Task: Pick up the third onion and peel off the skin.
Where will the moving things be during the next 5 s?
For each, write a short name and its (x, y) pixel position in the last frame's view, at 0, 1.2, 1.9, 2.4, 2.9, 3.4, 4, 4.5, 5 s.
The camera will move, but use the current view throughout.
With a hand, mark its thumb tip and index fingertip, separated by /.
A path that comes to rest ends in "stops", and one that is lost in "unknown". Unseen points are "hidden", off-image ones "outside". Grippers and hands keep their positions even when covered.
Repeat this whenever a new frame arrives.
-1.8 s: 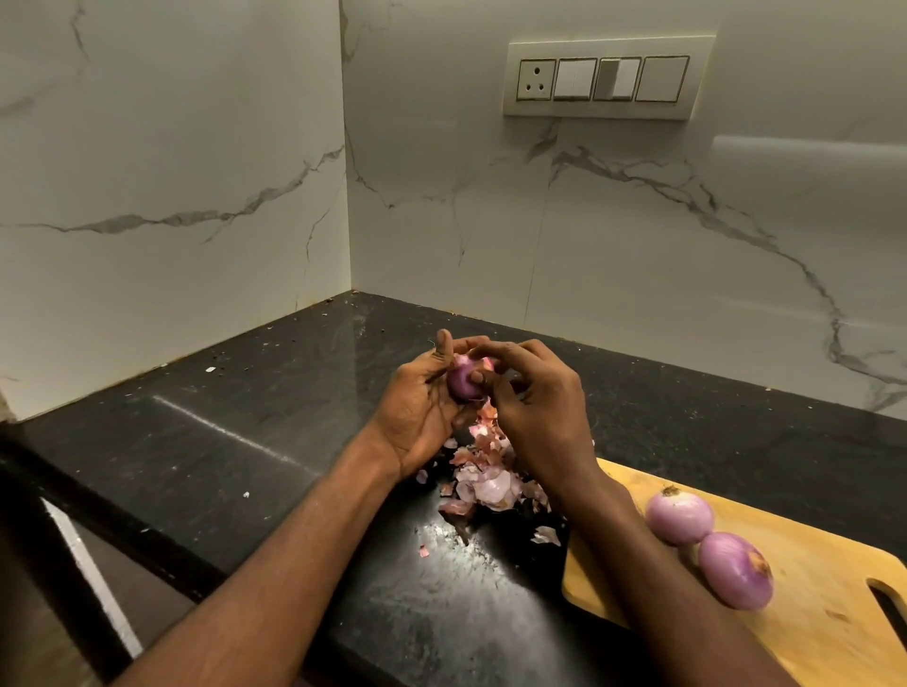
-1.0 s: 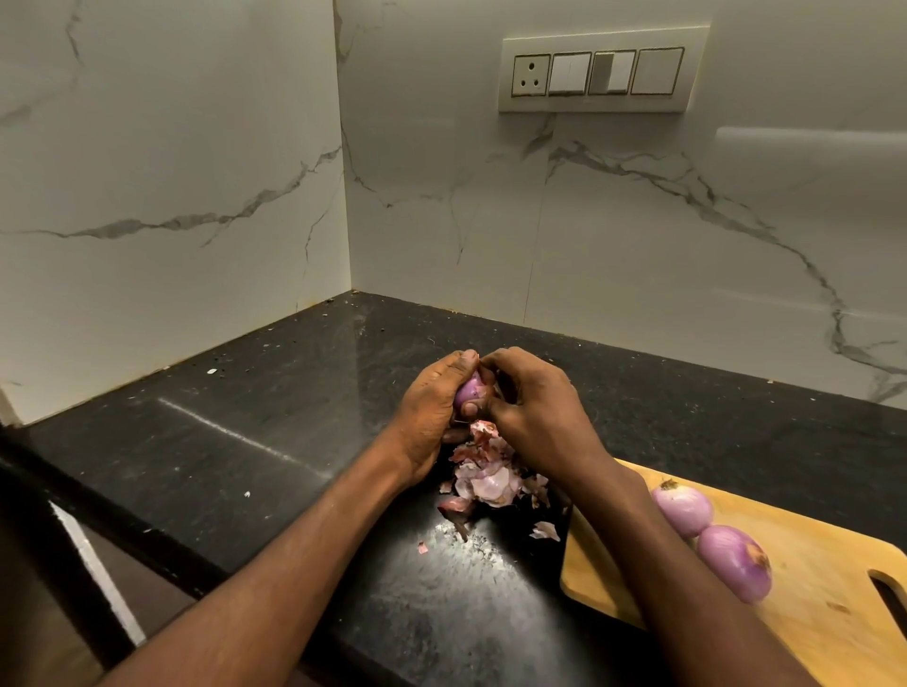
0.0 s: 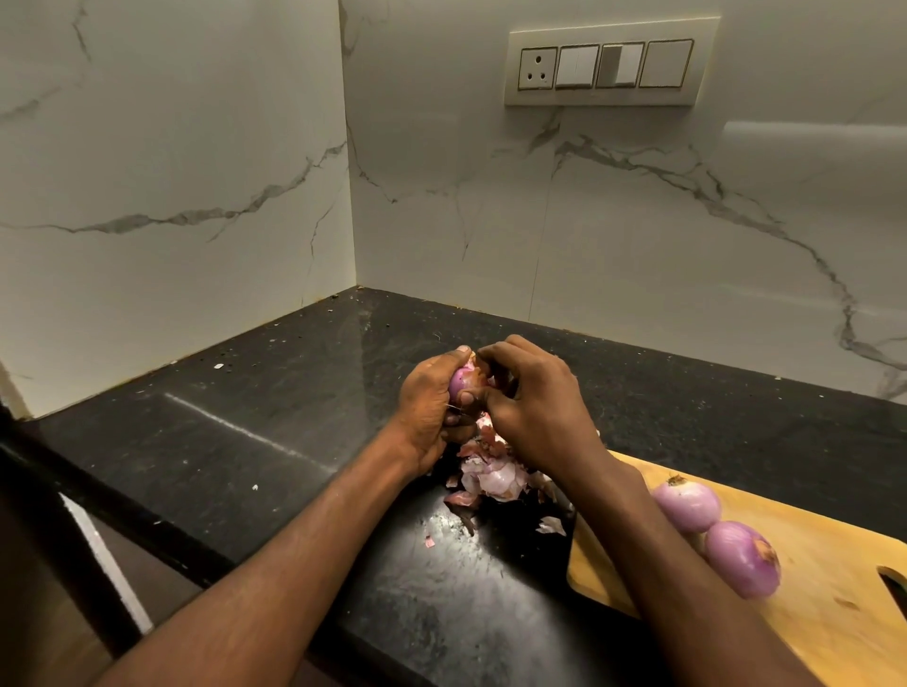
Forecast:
small red onion: (469, 380) (468, 377) (463, 367) (471, 371) (479, 373) (480, 379) (493, 373) (489, 357) (507, 363)
left hand: (469, 346)/(484, 372) (459, 343)/(485, 364) (454, 326)/(486, 344) (457, 337)/(483, 346) (475, 348)/(493, 358) (469, 345)/(487, 353) (504, 374)/(498, 356) (494, 371)/(489, 337) (508, 387)/(498, 350)
right hand: (481, 389)/(472, 363) (493, 377)/(479, 360) (484, 377)/(482, 340) (488, 362)/(489, 343) (483, 368)/(492, 373) (489, 361)/(490, 346) (507, 368)/(514, 363) (506, 356)/(503, 336) (521, 358)/(530, 348)

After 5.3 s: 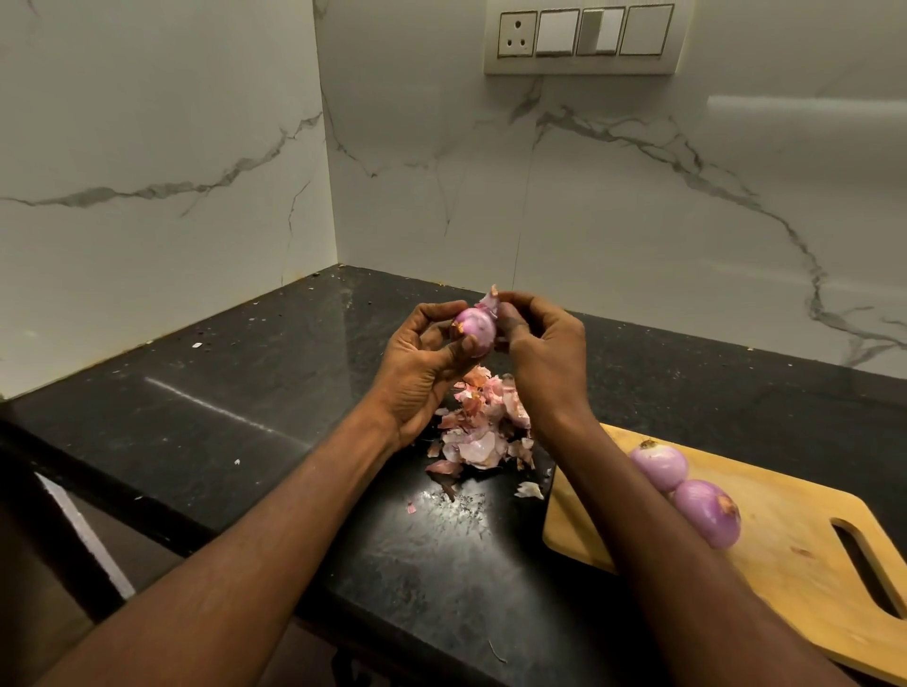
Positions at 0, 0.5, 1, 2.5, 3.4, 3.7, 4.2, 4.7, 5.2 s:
small red onion: (475, 329) (471, 332) (452, 331) (453, 346) (457, 335) (469, 349) (469, 355) (462, 354) (458, 347)
left hand: (474, 345)/(466, 312) (474, 346)/(470, 311) (437, 315)/(464, 309) (445, 324)/(464, 334) (444, 312)/(459, 315) (456, 326)/(478, 332) (458, 325)/(481, 336) (455, 322)/(474, 337) (448, 319)/(463, 337)
right hand: (500, 317)/(496, 295) (485, 322)/(487, 306) (459, 353)/(465, 304) (474, 346)/(471, 335) (454, 355)/(462, 314) (470, 357)/(472, 337) (464, 361)/(471, 343) (468, 359)/(466, 333) (463, 354)/(463, 330)

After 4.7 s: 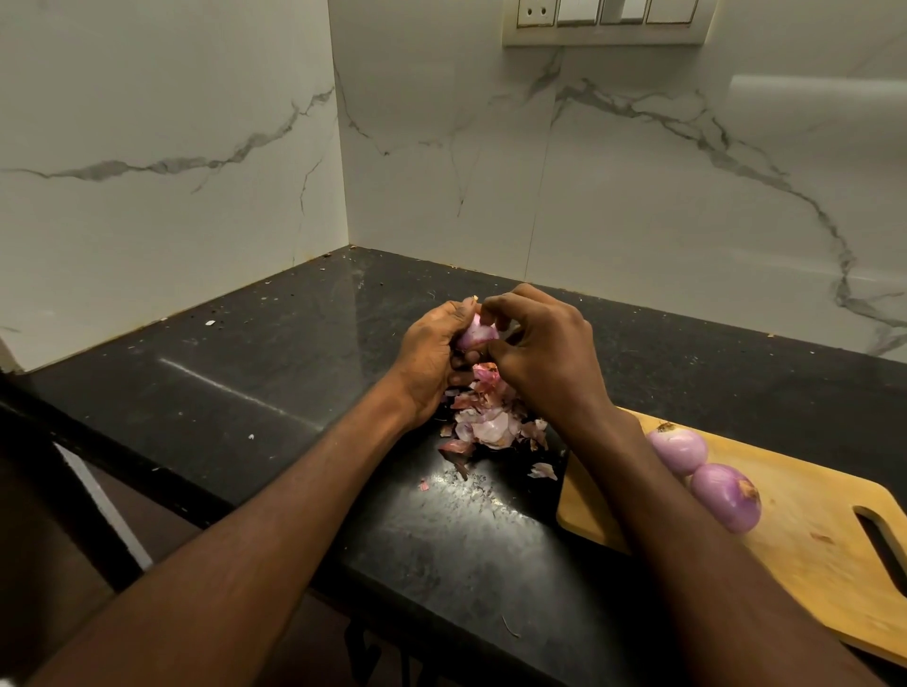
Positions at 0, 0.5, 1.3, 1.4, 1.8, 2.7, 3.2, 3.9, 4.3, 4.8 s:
small red onion: (476, 334) (472, 327) (461, 323) (462, 325) (455, 326) (459, 315) (477, 321) (475, 318) (481, 325) (482, 314)
left hand: (470, 301)/(489, 317) (463, 299)/(477, 317) (454, 303)/(462, 323) (452, 306)/(461, 323) (455, 315)/(462, 331) (448, 286)/(466, 299) (472, 301)/(484, 303) (462, 302)/(476, 302) (472, 308)/(481, 306) (472, 303)/(475, 298)
right hand: (482, 340)/(481, 313) (477, 335)/(477, 310) (471, 331)/(468, 309) (472, 329)/(469, 303) (468, 330)/(461, 323) (488, 306)/(489, 284) (483, 314)/(491, 296) (490, 308)/(496, 287) (494, 311)/(495, 306) (503, 307)/(503, 285)

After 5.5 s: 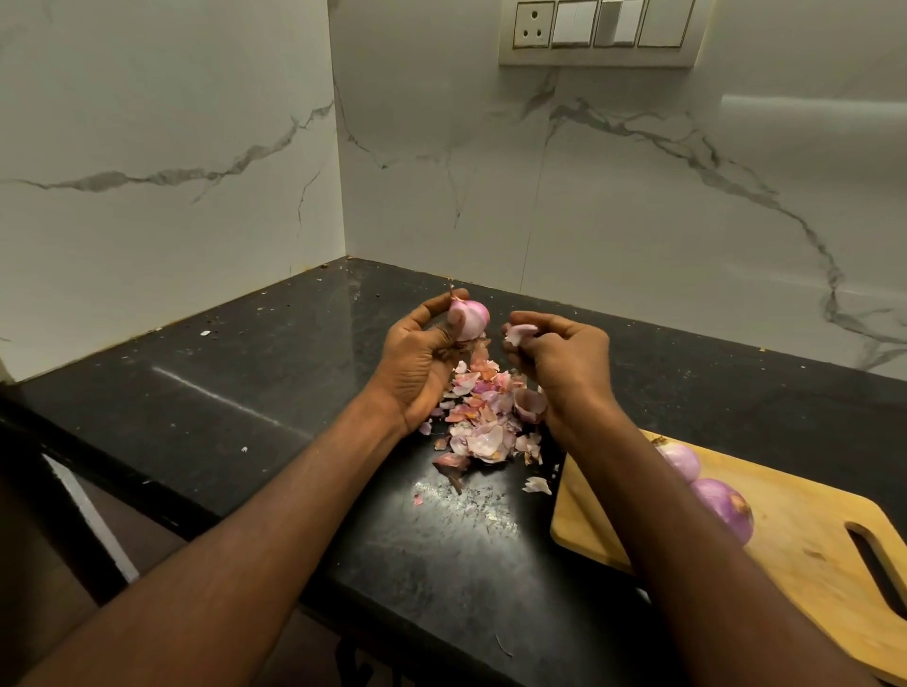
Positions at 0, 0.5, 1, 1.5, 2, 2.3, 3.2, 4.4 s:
small red onion: (469, 319) (484, 322) (487, 330) (485, 331) (487, 330) (486, 327) (485, 329) (484, 321)
left hand: (458, 314)/(462, 303) (473, 323)/(479, 303) (481, 331)/(486, 310) (475, 330)/(481, 309) (474, 330)/(481, 308) (472, 326)/(477, 308) (476, 326)/(489, 316) (472, 323)/(479, 305)
right hand: (522, 343)/(510, 321) (502, 306)/(503, 297) (499, 318)/(501, 319) (494, 317)/(500, 309) (509, 310)/(510, 310) (513, 305)/(514, 301) (518, 311)/(519, 298) (500, 307)/(502, 296)

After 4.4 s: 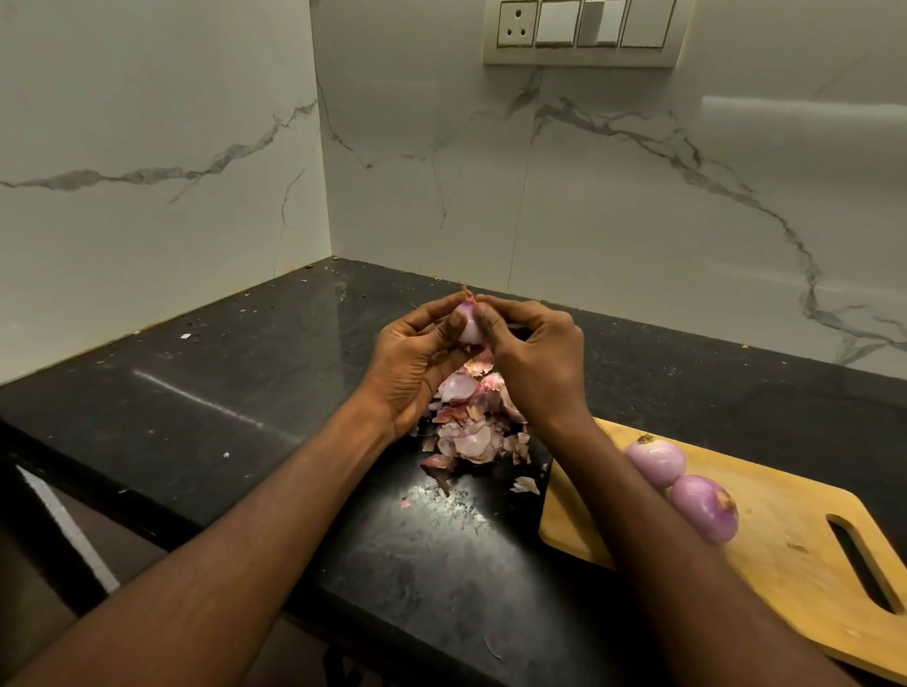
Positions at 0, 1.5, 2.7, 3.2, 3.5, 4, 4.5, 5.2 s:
left hand: (458, 323)/(465, 305) (454, 327)/(459, 311) (465, 329)/(471, 300) (453, 311)/(446, 310) (466, 323)/(458, 314) (458, 326)/(460, 303) (452, 319)/(459, 313) (461, 329)/(475, 318)
right hand: (486, 308)/(488, 296) (494, 312)/(490, 313) (499, 319)/(491, 297) (471, 325)/(468, 296) (492, 315)/(479, 301) (487, 318)/(489, 296) (493, 321)/(486, 307) (503, 345)/(479, 335)

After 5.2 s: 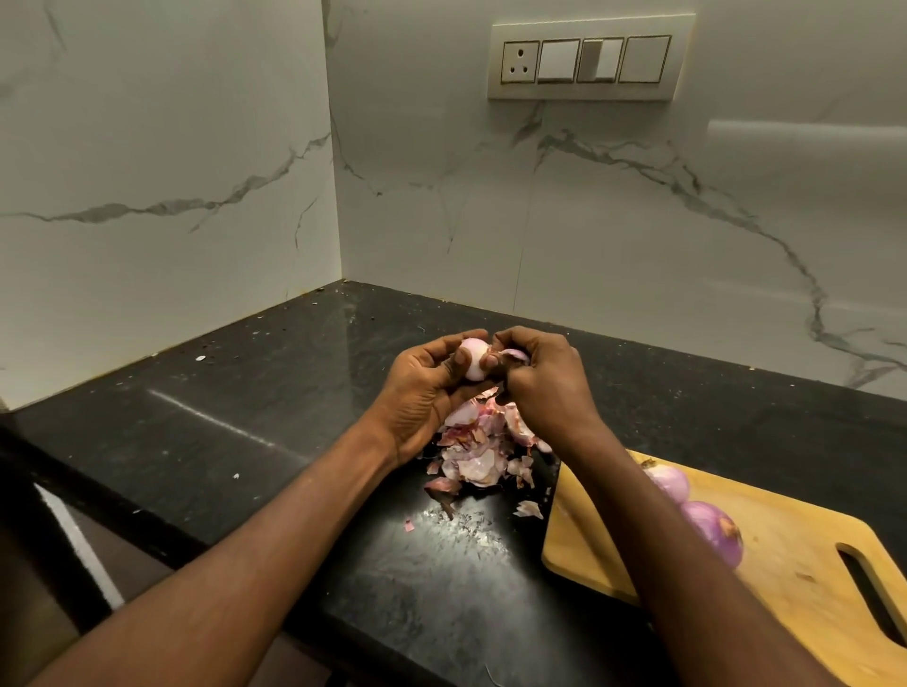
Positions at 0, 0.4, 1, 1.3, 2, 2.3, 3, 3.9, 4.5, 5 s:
small red onion: (473, 358) (474, 353) (468, 355) (469, 351) (472, 357) (455, 349) (471, 360) (469, 359) (466, 356) (461, 357)
left hand: (465, 352)/(480, 340) (462, 347)/(476, 337) (455, 343)/(469, 338) (459, 348)/(471, 337) (463, 350)/(470, 340) (445, 352)/(461, 339) (457, 347)/(477, 348) (450, 343)/(475, 346) (451, 346)/(474, 343) (448, 327)/(474, 349)
right hand: (507, 367)/(483, 357) (489, 353)/(491, 348) (503, 363)/(481, 350) (490, 355)/(486, 342) (507, 360)/(490, 353) (478, 354)/(459, 350) (492, 361)/(487, 342) (496, 358)/(485, 340) (505, 344)/(490, 326) (476, 364)/(478, 341)

